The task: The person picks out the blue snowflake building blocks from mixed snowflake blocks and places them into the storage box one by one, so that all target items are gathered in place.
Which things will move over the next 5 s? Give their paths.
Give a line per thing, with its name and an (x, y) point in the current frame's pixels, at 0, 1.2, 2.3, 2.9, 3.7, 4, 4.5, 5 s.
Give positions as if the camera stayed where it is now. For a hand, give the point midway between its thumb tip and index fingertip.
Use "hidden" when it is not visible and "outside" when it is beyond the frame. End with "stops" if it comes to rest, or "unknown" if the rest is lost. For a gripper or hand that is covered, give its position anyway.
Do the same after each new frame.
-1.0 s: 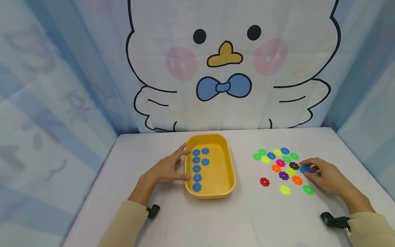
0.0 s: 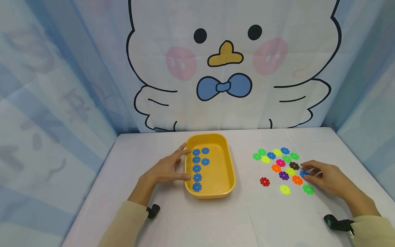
blue snowflake block: (304, 174) (306, 175) (307, 177) (294, 166) (257, 155) (244, 152) (224, 150) (214, 151)
right hand: (302, 172) (304, 173) (304, 178) (292, 168) (256, 157) (243, 154) (223, 151) (213, 151)

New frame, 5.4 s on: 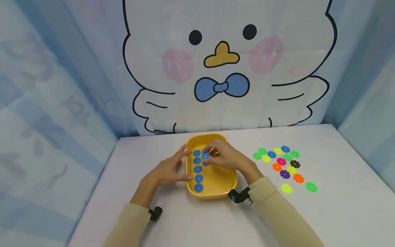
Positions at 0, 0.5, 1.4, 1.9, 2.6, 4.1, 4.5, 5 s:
blue snowflake block: (206, 156) (205, 164) (206, 170) stops
right hand: (205, 157) (204, 165) (205, 170) (208, 163) (232, 155) (270, 145) (276, 145) (279, 148)

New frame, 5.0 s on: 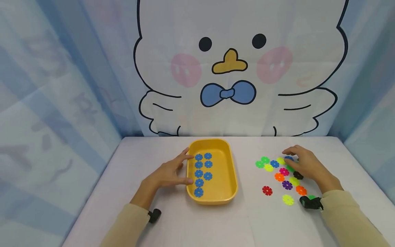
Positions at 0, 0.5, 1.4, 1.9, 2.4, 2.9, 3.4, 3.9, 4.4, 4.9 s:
blue snowflake block: (289, 158) (289, 158) (292, 158) (292, 157) (287, 157) (276, 156) (262, 156) (247, 153) (235, 157) (222, 156)
right hand: (283, 157) (286, 157) (287, 157) (288, 159) (283, 158) (273, 158) (261, 159) (244, 156) (233, 159) (220, 159)

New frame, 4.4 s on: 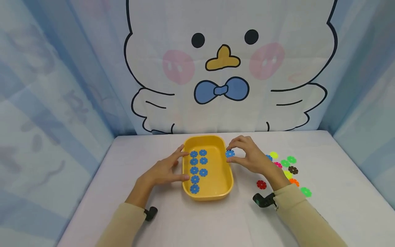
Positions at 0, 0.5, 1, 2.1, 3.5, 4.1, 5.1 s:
blue snowflake block: (230, 154) (217, 153) (206, 162) (203, 179) stops
right hand: (227, 156) (215, 156) (204, 165) (202, 182) (216, 167) (233, 159) (256, 154)

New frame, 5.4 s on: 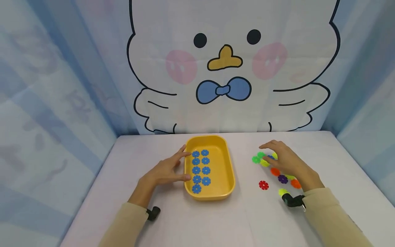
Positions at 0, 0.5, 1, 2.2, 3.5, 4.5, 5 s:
blue snowflake block: (270, 158) (270, 158) (270, 158) (272, 160) (252, 159) (214, 166) (204, 175)
right hand: (262, 154) (267, 157) (267, 158) (268, 161) (252, 160) (214, 167) (204, 177)

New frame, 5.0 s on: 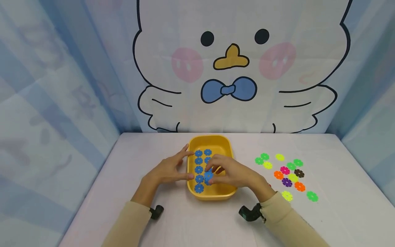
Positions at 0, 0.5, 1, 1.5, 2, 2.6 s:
blue snowflake block: (209, 176) (208, 182) (208, 189) stops
right hand: (208, 177) (207, 183) (209, 190) (208, 189) (209, 185) (211, 175)

